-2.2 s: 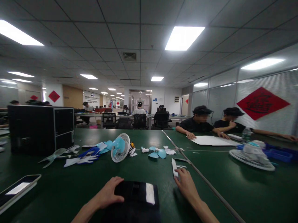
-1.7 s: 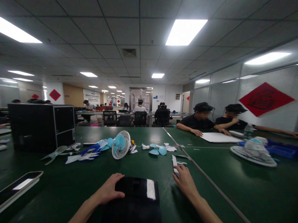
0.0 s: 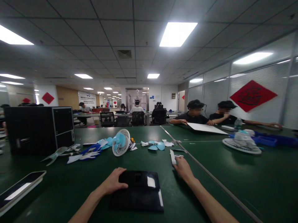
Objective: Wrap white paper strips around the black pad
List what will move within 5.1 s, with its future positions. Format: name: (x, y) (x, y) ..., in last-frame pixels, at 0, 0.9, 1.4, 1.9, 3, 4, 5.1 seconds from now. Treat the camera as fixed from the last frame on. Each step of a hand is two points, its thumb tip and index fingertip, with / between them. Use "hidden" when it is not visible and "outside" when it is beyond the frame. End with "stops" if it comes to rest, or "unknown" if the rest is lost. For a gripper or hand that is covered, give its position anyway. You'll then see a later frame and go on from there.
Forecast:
white paper strips joined by tape: (175, 157) (175, 157) (175, 157) (175, 157) (178, 145) (136, 187) (137, 193)
left hand: (127, 186)/(126, 169) (127, 186)/(127, 169) (127, 186)/(126, 168) (127, 187)/(127, 168) (127, 188)/(127, 171) (124, 184)/(119, 190) (124, 194)/(126, 190)
right hand: (174, 163)/(174, 160) (174, 164)/(174, 160) (174, 164)/(175, 162) (174, 165)/(175, 164) (183, 148)/(182, 146) (156, 187)/(157, 187) (156, 191)/(155, 189)

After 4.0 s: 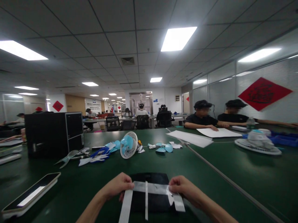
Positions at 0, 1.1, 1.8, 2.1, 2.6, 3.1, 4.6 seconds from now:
white paper strips joined by tape: (148, 189) (149, 195) (146, 197) (146, 197) (148, 195) (147, 196) (147, 194)
left hand: (136, 185)/(131, 191) (137, 196)/(138, 192) (136, 195)/(147, 197) (137, 195)/(146, 196) (135, 196)/(142, 197) (130, 197)/(137, 194) (128, 180)/(129, 175)
right hand: (168, 188)/(169, 189) (169, 193)/(167, 192) (152, 210)/(144, 203) outside/(143, 209) (160, 200)/(155, 199) (169, 201)/(162, 202) (150, 180)/(147, 174)

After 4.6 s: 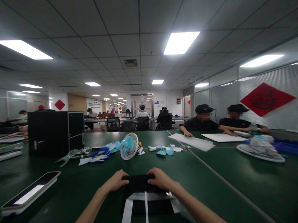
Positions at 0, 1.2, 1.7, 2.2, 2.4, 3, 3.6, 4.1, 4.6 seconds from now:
black pad: (147, 193) (213, 184) (216, 184) (216, 184) (216, 184) (216, 184) (211, 183) (167, 186) (149, 200)
white paper strips joined by tape: (146, 196) (204, 179) (204, 179) (204, 176) (200, 155) (185, 165) stops
left hand: (128, 181)/(129, 176) (114, 179)/(112, 174) (114, 179)/(113, 174) (114, 179)/(113, 174) (113, 179)/(113, 174) (114, 179)/(113, 174) (114, 178)/(113, 174) (115, 175)/(114, 170) (126, 174)/(126, 172)
right hand: (150, 182)/(147, 176) (217, 173)/(222, 179) (220, 195)/(223, 192) (217, 181)/(215, 183) (207, 163)/(204, 162) (192, 165)/(193, 166) (222, 174)/(222, 177) (170, 170)/(168, 168) (147, 184)/(145, 180)

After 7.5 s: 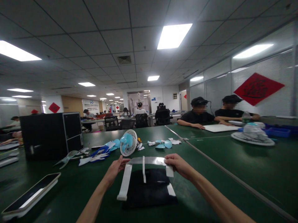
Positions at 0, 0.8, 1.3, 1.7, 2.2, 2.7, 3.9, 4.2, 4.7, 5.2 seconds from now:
white paper strips joined by tape: (144, 162) (148, 190) stops
left hand: (123, 155)/(130, 160) (135, 193)/(131, 194) (134, 192)/(132, 193) (135, 192)/(142, 187) (138, 191)/(148, 193) (138, 191)/(148, 193) (137, 192)/(146, 193) (139, 192)/(145, 193) (139, 193)/(145, 194) (132, 193)/(137, 193)
right hand: (164, 161)/(165, 164) (170, 186)/(170, 186) (170, 187)/(168, 186) (170, 190)/(168, 185) (157, 193)/(149, 197) (158, 201)/(148, 205) (152, 206)/(145, 201) (153, 202)/(147, 198) (154, 197)/(150, 196) (168, 190)/(164, 192)

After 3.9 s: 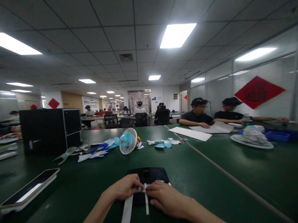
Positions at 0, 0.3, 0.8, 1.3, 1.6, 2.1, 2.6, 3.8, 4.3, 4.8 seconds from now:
black pad: (148, 185) (148, 185) (148, 185) (148, 185) (148, 185) (148, 185) (148, 186) (206, 175) stops
white paper strips joined by tape: (146, 189) (146, 188) (146, 188) (147, 189) (146, 188) (147, 188) (146, 188) (198, 170) stops
left hand: (137, 190)/(145, 191) (138, 190)/(144, 191) (138, 191)/(144, 192) (131, 191)/(136, 191) (130, 191)/(134, 191) (124, 171)/(124, 172) (117, 170)/(118, 166) (115, 173)/(116, 170) stops
right hand: (151, 204)/(144, 199) (152, 200)/(146, 196) (153, 195)/(149, 195) (167, 189)/(163, 190) (169, 190)/(165, 190) (158, 177)/(154, 171) (147, 175)/(145, 170) (209, 162)/(213, 166) (214, 182)/(218, 184) (212, 185)/(215, 183)

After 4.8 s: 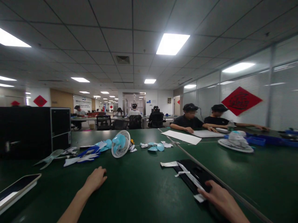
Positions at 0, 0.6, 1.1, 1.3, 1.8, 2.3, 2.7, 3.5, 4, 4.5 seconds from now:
black pad: (196, 178) (196, 178) (196, 178) (196, 178) (196, 178) (198, 178) (195, 165) (140, 192) (141, 192) (141, 188)
white paper strips joined by tape: (188, 173) (186, 171) (175, 145) (172, 154) (171, 160) (171, 160) (171, 160) (171, 160) (171, 157) hidden
left hand: (106, 177)/(106, 175) (106, 178)/(107, 174) (106, 178)/(106, 175) (106, 177)/(106, 175) (106, 178)/(107, 174) (106, 178)/(107, 174) (106, 178)/(107, 175) (128, 184)/(127, 169) (129, 190)/(128, 173) (130, 186)/(127, 171)
right hand: (201, 187)/(204, 186) (198, 175)/(196, 176) (179, 150)/(178, 151) (173, 156)/(172, 158) (178, 158)/(178, 158) (198, 168)/(200, 169) (202, 157)/(203, 160) (140, 179)/(139, 175) (165, 163)/(168, 160) unknown

